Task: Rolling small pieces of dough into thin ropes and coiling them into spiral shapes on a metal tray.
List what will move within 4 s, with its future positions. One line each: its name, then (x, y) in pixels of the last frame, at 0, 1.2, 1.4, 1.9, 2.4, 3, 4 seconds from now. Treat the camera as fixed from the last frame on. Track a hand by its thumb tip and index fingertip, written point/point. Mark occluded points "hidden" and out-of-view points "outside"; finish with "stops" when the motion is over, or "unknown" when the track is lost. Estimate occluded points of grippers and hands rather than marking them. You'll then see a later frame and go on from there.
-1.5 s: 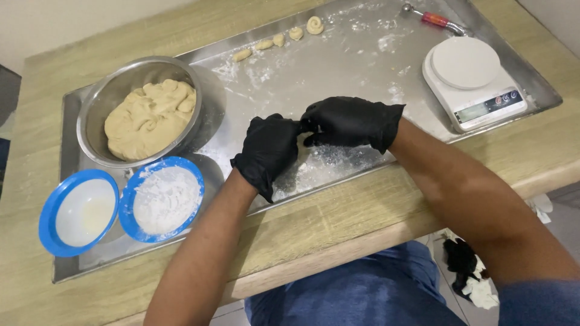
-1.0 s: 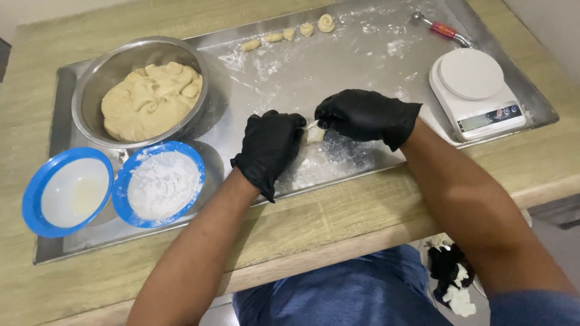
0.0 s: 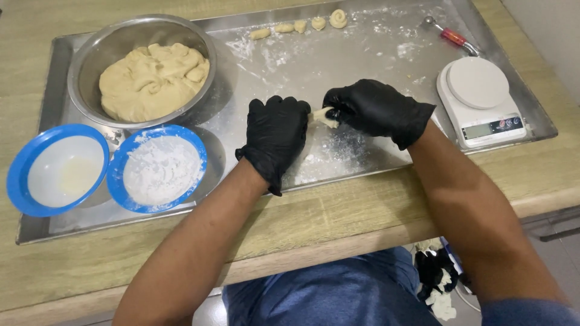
left hand: (303, 118)/(299, 123) (318, 126)/(308, 122) (315, 124)/(307, 114) (311, 132)/(309, 106) (316, 138)/(317, 108) (320, 131)/(305, 100) (319, 137)/(307, 109)
right hand: (329, 117)/(330, 110) (318, 135)/(320, 123) (324, 117)/(330, 113) (336, 108)/(335, 98) (335, 109)/(335, 98) (325, 108)/(327, 99) (330, 114)/(331, 108)

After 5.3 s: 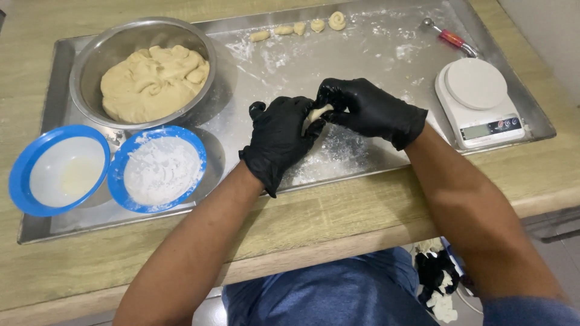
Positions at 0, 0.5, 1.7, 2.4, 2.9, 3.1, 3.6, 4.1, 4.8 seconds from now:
small piece of dough: (317, 114) (317, 113) (319, 110) (316, 111) (323, 109) (324, 110) (314, 111) (314, 103) (311, 100)
left hand: (321, 124)/(317, 108) (311, 109)/(308, 112) (315, 107)/(313, 101) (303, 117)/(300, 117) (307, 121)/(305, 113) (306, 122)/(305, 112) (327, 117)/(319, 111) (316, 108)/(308, 111) (310, 108)/(307, 103)
right hand: (323, 114)/(322, 105) (321, 114)/(320, 102) (320, 117)/(314, 109) (325, 110)/(322, 103) (325, 108)/(326, 101) (328, 113)/(326, 99) (321, 109)/(317, 103) (319, 101)/(320, 92) (311, 111)/(312, 90)

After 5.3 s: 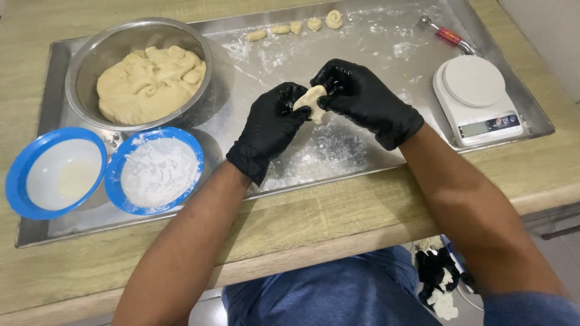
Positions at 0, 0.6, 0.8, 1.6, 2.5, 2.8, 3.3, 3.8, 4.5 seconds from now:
left hand: (310, 107)/(307, 94) (311, 107)/(306, 110) (307, 103)/(308, 103) (302, 95)/(304, 92) (310, 102)/(303, 95) (306, 96)/(305, 95) (307, 92)/(301, 87) (299, 100)/(303, 97) (300, 91)/(301, 86)
right hand: (319, 101)/(315, 86) (315, 102)/(311, 85) (305, 105)/(307, 92) (306, 108)/(314, 101) (319, 103)/(317, 97) (321, 105)/(314, 101) (307, 112)/(313, 103) (318, 90)/(317, 89) (310, 109)/(308, 84)

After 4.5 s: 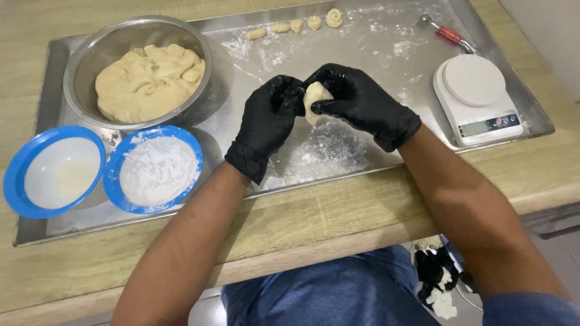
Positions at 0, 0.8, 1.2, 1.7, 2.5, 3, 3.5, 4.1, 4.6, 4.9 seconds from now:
small piece of dough: (316, 101) (316, 98) (316, 99) (312, 104) (311, 103) (314, 106) (313, 105) (309, 104) (315, 103) (303, 97)
left hand: (300, 90)/(301, 85) (308, 99)/(303, 98) (305, 93)/(303, 99) (295, 90)/(296, 94) (301, 89)/(299, 90) (306, 94)/(302, 95) (311, 102)/(308, 92) (308, 101)/(303, 95) (307, 109)/(306, 100) (297, 92)/(300, 92)
right hand: (310, 108)/(308, 83) (309, 103)/(307, 81) (310, 105)/(306, 83) (310, 107)/(302, 84) (309, 106)/(310, 97) (306, 109)/(307, 89) (307, 112)/(312, 101) (310, 103)/(313, 96) (316, 97)/(316, 88) (311, 107)/(305, 84)

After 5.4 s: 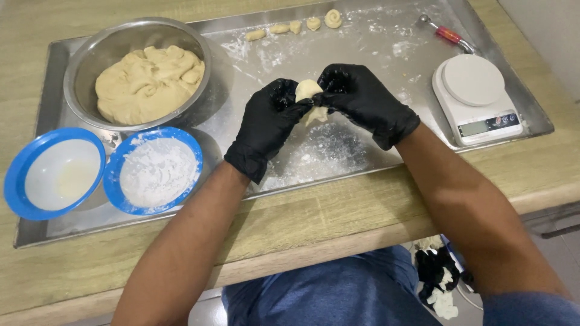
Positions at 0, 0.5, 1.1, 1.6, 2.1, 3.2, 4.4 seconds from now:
small piece of dough: (311, 100) (308, 100) (307, 104) (310, 103) (316, 131) (309, 126) (315, 115)
left hand: (312, 101)/(302, 91) (297, 94)/(297, 89) (297, 103)/(297, 94) (298, 104)/(300, 94) (302, 139)/(299, 143) (302, 121)/(302, 115) (307, 125)/(305, 117)
right hand: (313, 99)/(317, 90) (316, 104)/(317, 88) (317, 111)/(315, 99) (321, 101)/(319, 94) (336, 129)/(331, 129) (310, 121)/(313, 114) (314, 117)/(313, 107)

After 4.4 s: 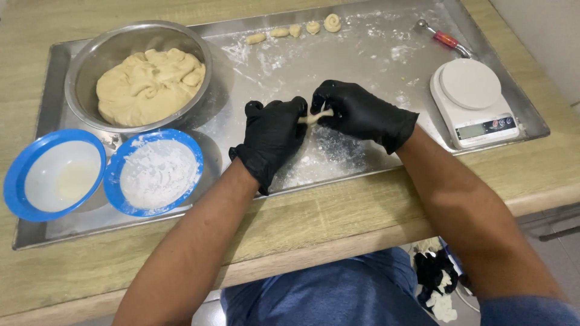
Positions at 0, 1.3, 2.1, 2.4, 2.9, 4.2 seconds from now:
small piece of dough: (314, 118) (327, 111) (335, 102) (330, 110) (333, 109) (319, 120)
left hand: (307, 128)/(304, 120) (305, 143)/(309, 111) stops
right hand: (314, 119)/(313, 109) (326, 114)/(334, 99) (332, 108)/(333, 99) (340, 112)/(337, 108) (332, 118)/(331, 105) (327, 123)/(315, 115)

